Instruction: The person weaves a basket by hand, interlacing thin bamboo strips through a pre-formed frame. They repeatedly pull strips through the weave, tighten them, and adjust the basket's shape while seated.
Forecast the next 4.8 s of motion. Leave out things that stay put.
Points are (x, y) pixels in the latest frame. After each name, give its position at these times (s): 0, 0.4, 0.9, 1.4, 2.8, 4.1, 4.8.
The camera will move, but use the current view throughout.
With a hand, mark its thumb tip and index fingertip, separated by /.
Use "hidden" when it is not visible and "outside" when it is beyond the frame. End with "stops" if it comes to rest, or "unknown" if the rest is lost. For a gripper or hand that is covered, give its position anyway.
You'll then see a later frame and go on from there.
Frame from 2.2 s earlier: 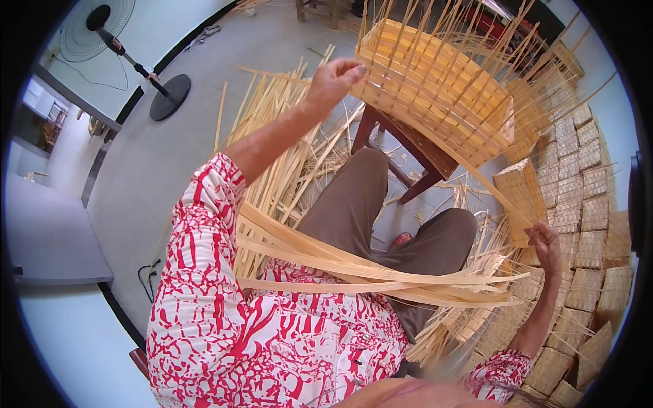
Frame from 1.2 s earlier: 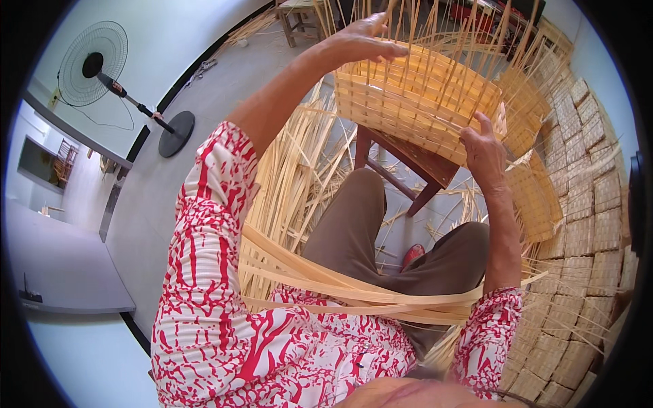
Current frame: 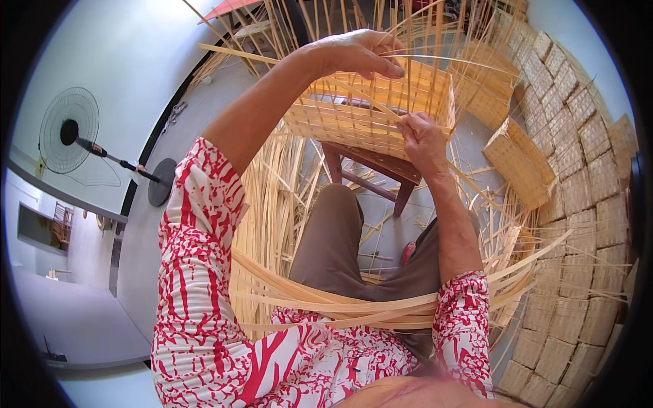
unfinished woven bamboo basket: (372, 105) (365, 102) (349, 115) (338, 110) (352, 108) (384, 137) (368, 151)
long thin bamboo strip: (367, 100) (370, 102) (464, 138) (603, 153) (416, 98) (395, 126) (375, 137)
left hand: (403, 72)/(396, 48) (435, 90)/(435, 63) (398, 99)/(404, 100) (396, 120)/(411, 116) (342, 97)/(343, 70) (380, 129)/(376, 124) (362, 140)/(356, 138)
right hand: (403, 124)/(402, 122) (400, 123)/(400, 122) (520, 180)/(516, 176) (591, 157)/(586, 143) (477, 134)/(468, 136) (402, 139)/(399, 131) (390, 139)/(403, 136)

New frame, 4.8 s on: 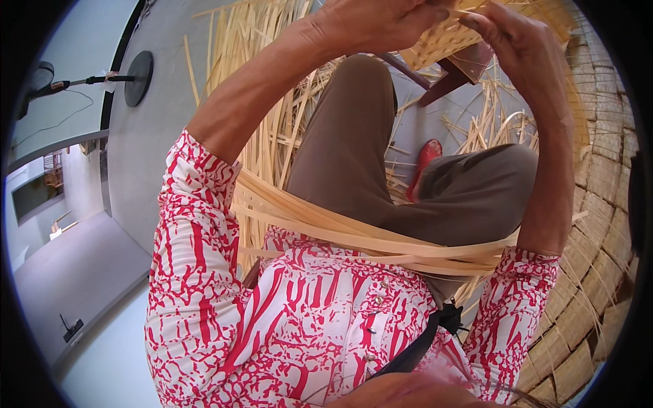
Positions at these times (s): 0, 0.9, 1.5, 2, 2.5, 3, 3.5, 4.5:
unfinished woven bamboo basket: (444, 26) outside outside outside outside outside outside outside
long thin bamboo strip: (459, 12) (438, 3) (540, 84) (526, 88) (538, 69) outside outside outside
left hand: (445, 9)/(434, 4) (397, 5)/(388, 4) (423, 11)/outside (407, 10)/outside (412, 5)/outside outside (392, 8)/outside outside
right hand: (475, 23)/(489, 27) (471, 13)/(457, 9) outside outside outside (544, 21)/(528, 8) (549, 20)/outside (481, 9)/(478, 1)

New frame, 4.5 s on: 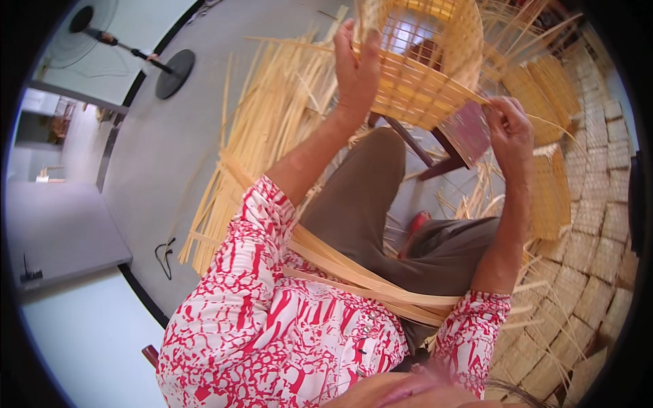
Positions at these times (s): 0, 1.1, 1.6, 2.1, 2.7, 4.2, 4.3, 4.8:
unfinished woven bamboo basket: (420, 59) (424, 37) (449, 55) (452, 46) (440, 57) (436, 63) (438, 63) (434, 89)
long thin bamboo strip: (449, 82) (473, 86) (486, 96) (491, 93) (511, 131) (510, 143) (514, 146) (454, 115)
left hand: (376, 38)/(356, 26) (390, 25)/(370, 13) (397, 14)/outside (406, 58)/(380, 34) (465, 87)/(464, 80) (445, 86)/(443, 78) (443, 90)/(443, 84) (437, 117)/(442, 113)
right hand: (490, 107)/(490, 99) (503, 108)/(495, 97) (514, 121)/(506, 109) (503, 109)/(498, 100) (478, 105)/(472, 96) (454, 106)/(463, 97) (462, 96)/(471, 93) (453, 116)/(468, 112)

